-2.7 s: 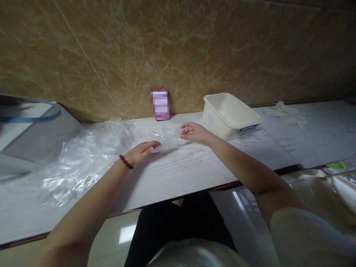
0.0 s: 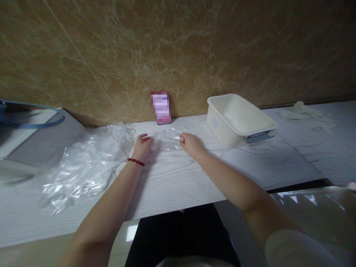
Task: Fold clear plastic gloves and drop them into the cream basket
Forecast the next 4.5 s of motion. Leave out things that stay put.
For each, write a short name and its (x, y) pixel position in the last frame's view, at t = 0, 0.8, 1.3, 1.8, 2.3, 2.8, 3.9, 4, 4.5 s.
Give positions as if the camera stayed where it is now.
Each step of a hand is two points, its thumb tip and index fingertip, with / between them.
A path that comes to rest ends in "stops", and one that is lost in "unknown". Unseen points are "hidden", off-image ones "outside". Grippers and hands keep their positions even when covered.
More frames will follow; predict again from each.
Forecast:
clear plastic glove: (167, 139) (167, 139) (167, 139) (169, 139) (166, 138) (164, 139) (173, 138) (174, 138) (165, 126)
left hand: (153, 139)/(148, 134) (151, 128)/(150, 127) (151, 130)/(150, 128) (160, 144)/(160, 137) (161, 145)/(159, 134) (155, 148)/(154, 139) (169, 151)/(169, 151) (170, 150)/(169, 151) (157, 128)/(166, 123)
right hand: (181, 141)/(180, 137) (180, 142)/(178, 136) (179, 142)/(179, 136) (178, 142)/(179, 138) (171, 144)/(173, 135) unknown

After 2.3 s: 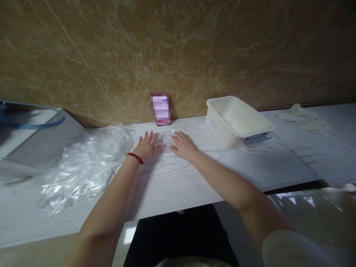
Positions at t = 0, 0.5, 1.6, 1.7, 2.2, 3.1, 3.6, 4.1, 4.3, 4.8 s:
clear plastic glove: (166, 139) (164, 140) (173, 139) (173, 139) (164, 127) (164, 148) stops
left hand: (160, 146)/(159, 135) (154, 149)/(153, 140) (169, 152)/(168, 152) (169, 151)/(168, 152) (156, 129)/(165, 124) (158, 148)/(164, 140) (158, 152)/(163, 141) (154, 145)/(160, 140) (153, 144)/(159, 140) (155, 146)/(161, 142)

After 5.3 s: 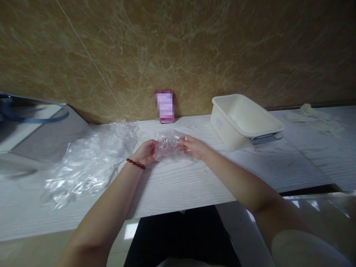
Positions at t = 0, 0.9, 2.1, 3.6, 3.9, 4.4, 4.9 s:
clear plastic glove: (169, 145) (169, 148) (177, 141) (240, 117) (238, 120) (239, 117) hidden
left hand: (159, 145)/(167, 141) (155, 139)/(159, 139) (166, 138)/(167, 134) (168, 137)/(169, 134) (168, 137)/(170, 134) (169, 137)/(172, 137) (169, 139)/(174, 140)
right hand: (179, 141)/(178, 140) (183, 147)/(182, 145) (184, 132)/(184, 135) (233, 119)/(232, 117) (232, 123)/(235, 121) (234, 116)/(236, 113) unknown

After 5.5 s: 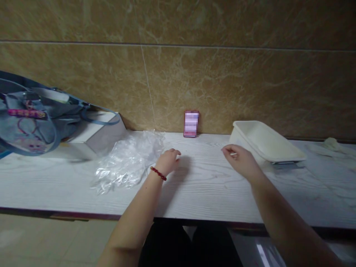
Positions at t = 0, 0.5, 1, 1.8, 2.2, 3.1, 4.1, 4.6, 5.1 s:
clear plastic glove: hidden (150, 145) (178, 148) (191, 160) (191, 158) (192, 152) (194, 169) (189, 165) (192, 167)
pile of clear plastic gloves: (129, 159) (129, 159) (137, 165) (137, 157) (131, 156) (127, 161) stops
left hand: (178, 159)/(179, 156) (149, 145)/(150, 147) (164, 141)/(162, 142) (141, 131)/(143, 127) (128, 139)/(126, 137) (184, 135)/(185, 133) (173, 185)/(180, 174) (169, 163)/(167, 165) (178, 161)/(176, 162)
right hand: (225, 151)/(223, 151) (202, 173)/(201, 174) (190, 156)/(193, 141) (196, 148)/(192, 144) (201, 147)/(198, 139) unknown

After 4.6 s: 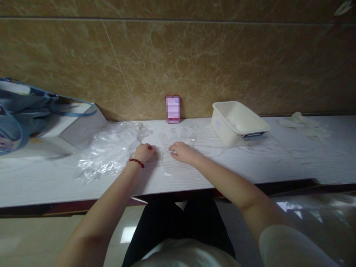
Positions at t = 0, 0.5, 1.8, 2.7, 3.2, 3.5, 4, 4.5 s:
clear plastic glove: (173, 148) (174, 149) (177, 152) (179, 151) stops
left hand: (154, 149)/(152, 150) (161, 145)/(159, 146) (166, 158)/(172, 149) (171, 145)/(174, 141) (186, 131)/(186, 133) (187, 130)/(185, 132) (181, 142)/(180, 141) (179, 141)/(178, 138)
right hand: (171, 154)/(169, 151) (170, 150)/(169, 143) (179, 145)/(177, 141) (193, 130)/(193, 130) (189, 141)/(190, 132) (190, 142)/(187, 135) (191, 146)/(189, 141) (184, 151)/(186, 139)

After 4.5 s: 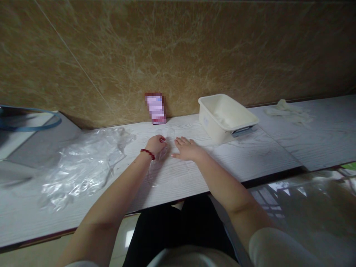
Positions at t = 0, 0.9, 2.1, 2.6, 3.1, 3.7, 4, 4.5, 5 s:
clear plastic glove: (170, 154) (170, 155) (166, 155) (166, 152) (162, 140) (162, 139) (161, 138) (160, 137) (157, 138)
left hand: (166, 143)/(165, 141) (168, 157)/(169, 146) (150, 172)/(152, 170) (152, 170)/(151, 164) (147, 142)/(147, 143) (152, 138)/(150, 133) (153, 138)/(151, 136) (152, 141)/(148, 135) (149, 140)/(147, 136)
right hand: (172, 155)/(174, 141) (172, 156)/(175, 142) (188, 172)/(185, 164) (183, 155)/(182, 154) (174, 134)/(175, 135) (173, 132)/(174, 131) (170, 130)/(172, 131) (169, 128)/(172, 128) (162, 138)/(163, 134)

